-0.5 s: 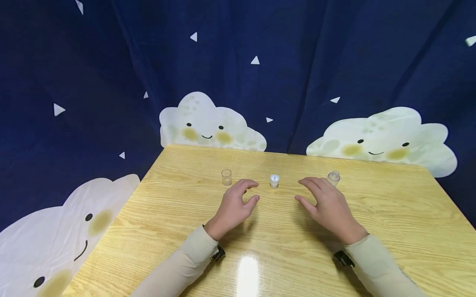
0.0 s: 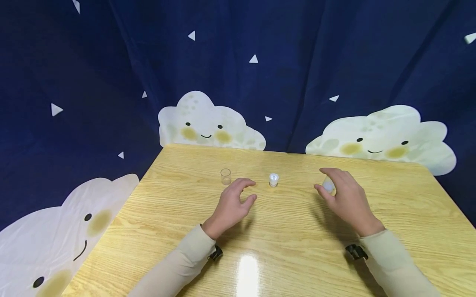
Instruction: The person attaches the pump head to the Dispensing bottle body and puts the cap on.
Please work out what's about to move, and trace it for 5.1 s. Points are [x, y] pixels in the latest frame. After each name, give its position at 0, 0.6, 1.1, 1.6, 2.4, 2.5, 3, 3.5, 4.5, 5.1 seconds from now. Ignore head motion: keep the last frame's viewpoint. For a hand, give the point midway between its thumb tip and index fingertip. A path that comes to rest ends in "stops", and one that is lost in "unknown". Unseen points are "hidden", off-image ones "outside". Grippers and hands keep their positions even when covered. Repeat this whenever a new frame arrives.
clear dispensing bottle body: [329, 183] [329, 183] [329, 183] [329, 183] [329, 181] [329, 181] [327, 183] [324, 182] [313, 182] [305, 187]
right hand: [320, 179] [337, 172] [337, 173] [330, 174] [327, 178] [327, 179] [327, 180] [323, 177] [309, 179] [300, 183]

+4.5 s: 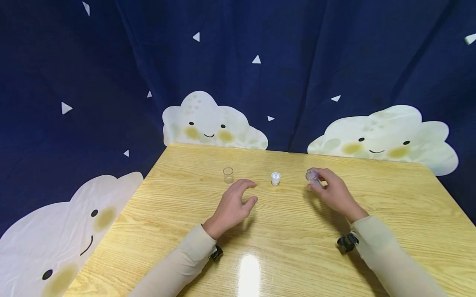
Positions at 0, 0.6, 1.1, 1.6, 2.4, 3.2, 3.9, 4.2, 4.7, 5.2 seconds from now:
clear dispensing bottle body: [314, 179] [307, 183] [299, 188] [296, 188] [297, 187] [294, 187] [295, 188] [296, 188] [296, 188] [300, 187]
white pump head: [276, 178] [276, 178] [276, 178] [276, 178] [276, 178] [276, 178] [275, 176] [275, 175] [274, 176] [267, 173]
left hand: [259, 191] [259, 191] [259, 192] [258, 190] [262, 176] [277, 173] [279, 177] [279, 176] [278, 177] [272, 173]
right hand: [310, 178] [301, 182] [295, 188] [292, 187] [293, 187] [290, 187] [292, 187] stops

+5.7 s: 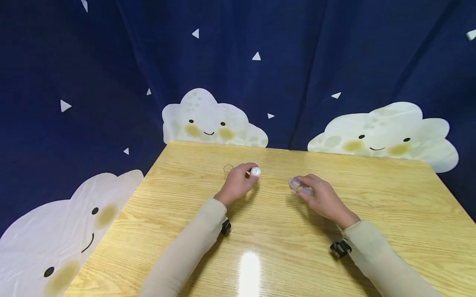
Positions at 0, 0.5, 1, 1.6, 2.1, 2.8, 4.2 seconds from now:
clear dispensing bottle body: [301, 187] [297, 187] [294, 185] [292, 186] [290, 187] stops
white pump head: [255, 172] [254, 176] [262, 175] [262, 179] [267, 181] stops
left hand: [260, 172] [261, 175] [267, 175] [267, 180] [273, 182] [276, 182] [271, 182]
right hand: [296, 186] [292, 186] [290, 183] [289, 185] [286, 186] [282, 187] [282, 188]

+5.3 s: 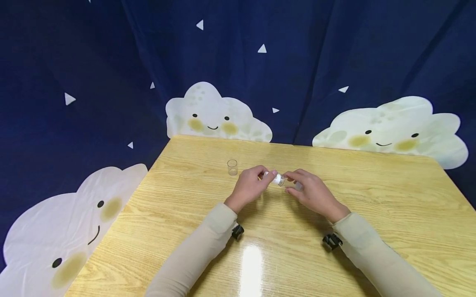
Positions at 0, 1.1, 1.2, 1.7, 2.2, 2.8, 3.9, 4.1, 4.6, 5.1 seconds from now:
left hand: [275, 175] [276, 180] [277, 179] [274, 178] [273, 181] [274, 183] [272, 184] [275, 184] [274, 184] [269, 184]

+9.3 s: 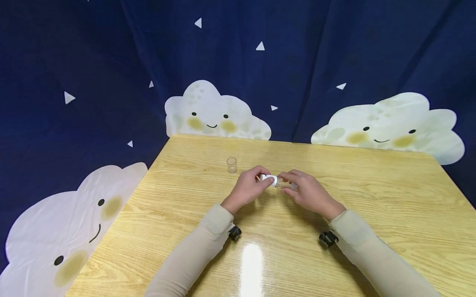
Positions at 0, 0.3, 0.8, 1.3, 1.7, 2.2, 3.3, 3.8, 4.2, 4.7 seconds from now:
clear dispensing bottle body: [286, 184] [286, 184] [286, 184] [285, 188] [286, 185] [287, 180] [281, 164] stops
white pump head: [269, 179] [269, 178] [269, 179] [269, 180] [271, 177] [276, 168] [284, 150] [280, 148] [281, 149] [284, 149]
left hand: [274, 178] [274, 178] [274, 179] [274, 178] [275, 175] [273, 173] [260, 176] stops
right hand: [281, 183] [281, 183] [281, 184] [279, 186] [278, 183] [279, 177] [282, 157] stops

